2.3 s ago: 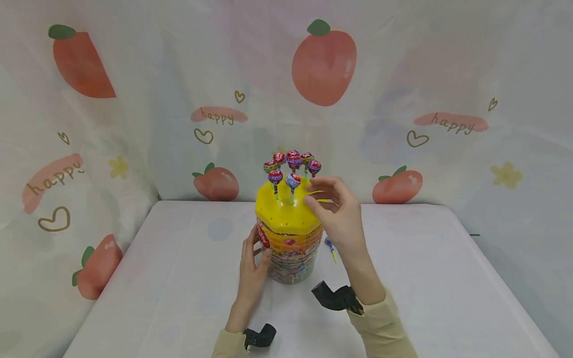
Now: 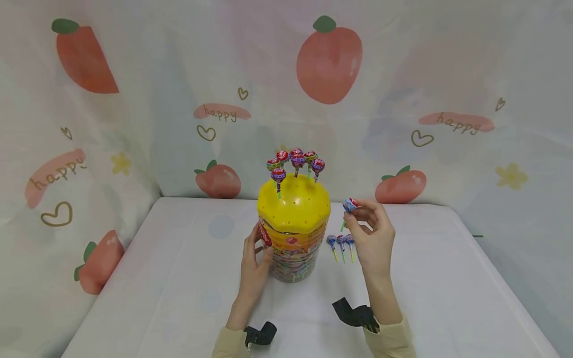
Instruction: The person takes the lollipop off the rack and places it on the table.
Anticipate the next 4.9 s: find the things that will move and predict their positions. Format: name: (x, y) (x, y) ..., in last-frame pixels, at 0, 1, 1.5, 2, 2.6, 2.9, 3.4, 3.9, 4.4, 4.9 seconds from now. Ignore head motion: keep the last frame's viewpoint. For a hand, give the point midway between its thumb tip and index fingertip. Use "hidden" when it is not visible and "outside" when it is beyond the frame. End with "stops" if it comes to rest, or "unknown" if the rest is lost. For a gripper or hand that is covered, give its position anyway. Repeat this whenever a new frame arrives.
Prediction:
blue lollipop with green stick: (350, 207) (369, 219) (373, 229) (370, 237) (370, 241) stops
right hand: (358, 208) (378, 220) (383, 229) (381, 238) (383, 242) (383, 242) (388, 243) (380, 228) (372, 215) (364, 199)

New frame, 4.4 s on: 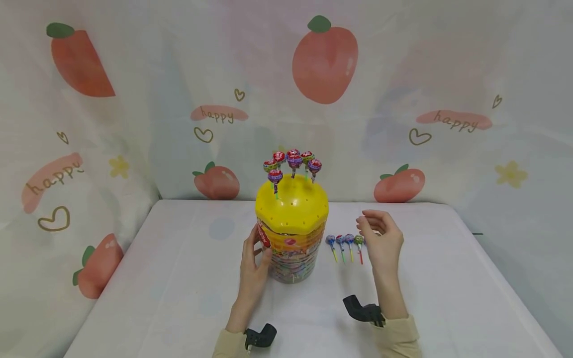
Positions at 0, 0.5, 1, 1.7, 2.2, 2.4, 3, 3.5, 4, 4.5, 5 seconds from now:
purple lollipop with yellow stick: (314, 167) (314, 167) (314, 167) (315, 167) (316, 166) (318, 163) (346, 173) (367, 200) (381, 214) (386, 225) (382, 239)
right hand: (370, 214) (362, 199) (343, 182) (327, 172) (326, 171) (328, 168) (355, 176) (375, 204) (390, 219) (397, 229) (395, 244)

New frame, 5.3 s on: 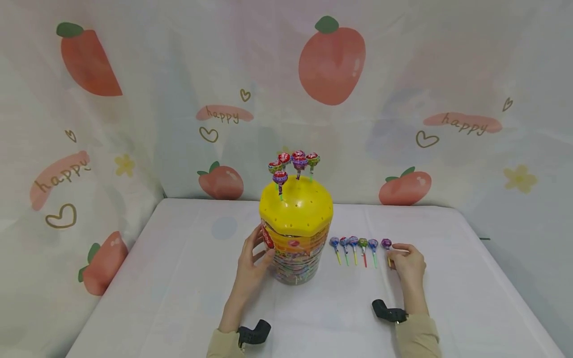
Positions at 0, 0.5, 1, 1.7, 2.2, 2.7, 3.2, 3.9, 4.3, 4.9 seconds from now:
right hand: (401, 249) (401, 250) (401, 252) (383, 235) (365, 223) (344, 208) (317, 196) (293, 182) (291, 180) (297, 174)

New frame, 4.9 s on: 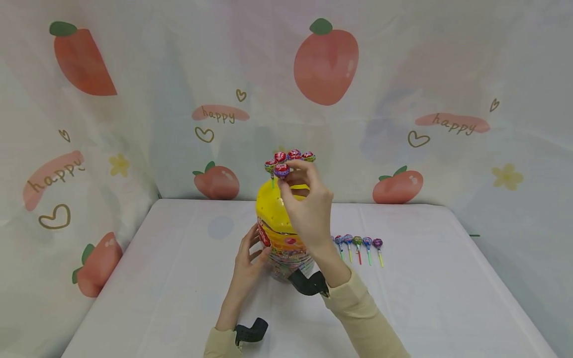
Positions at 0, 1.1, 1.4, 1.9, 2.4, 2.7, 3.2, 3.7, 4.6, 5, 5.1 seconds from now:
purple lollipop with green stick: (282, 172) (342, 229) (345, 232) (346, 242) (341, 255) (337, 260) (334, 264) (327, 264) stops
right hand: (293, 173) (351, 229) (354, 233) (356, 244) (352, 257) (348, 262) (345, 265) (347, 264) (354, 227) (351, 206) (349, 199)

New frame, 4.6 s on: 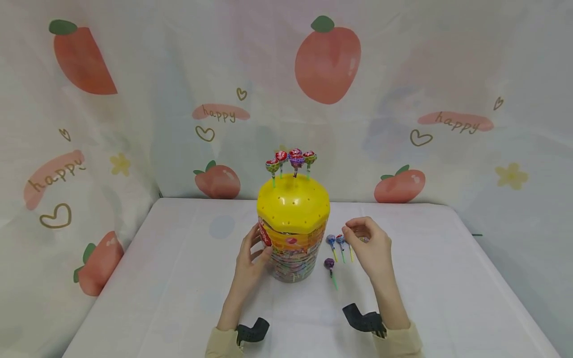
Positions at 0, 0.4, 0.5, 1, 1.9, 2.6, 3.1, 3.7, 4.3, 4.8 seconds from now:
purple lollipop with yellow stick: (296, 161) (296, 161) (296, 161) (296, 161) (297, 161) (298, 158) (315, 164) (337, 195) (344, 228) (345, 248)
right hand: (355, 226) (353, 205) (350, 199) (332, 177) (307, 163) (307, 159) (325, 164) (347, 195) (354, 228) (354, 245)

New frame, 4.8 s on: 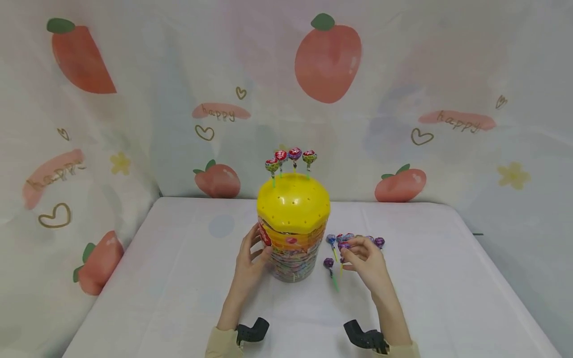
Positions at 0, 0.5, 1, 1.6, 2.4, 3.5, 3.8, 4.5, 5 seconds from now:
purple lollipop with yellow stick: (345, 248) (342, 256) (342, 263) (341, 264) (342, 269) stops
right hand: (355, 245) (354, 254) (353, 261) (352, 264) (361, 244) (344, 173) (337, 164) (321, 156) (321, 155)

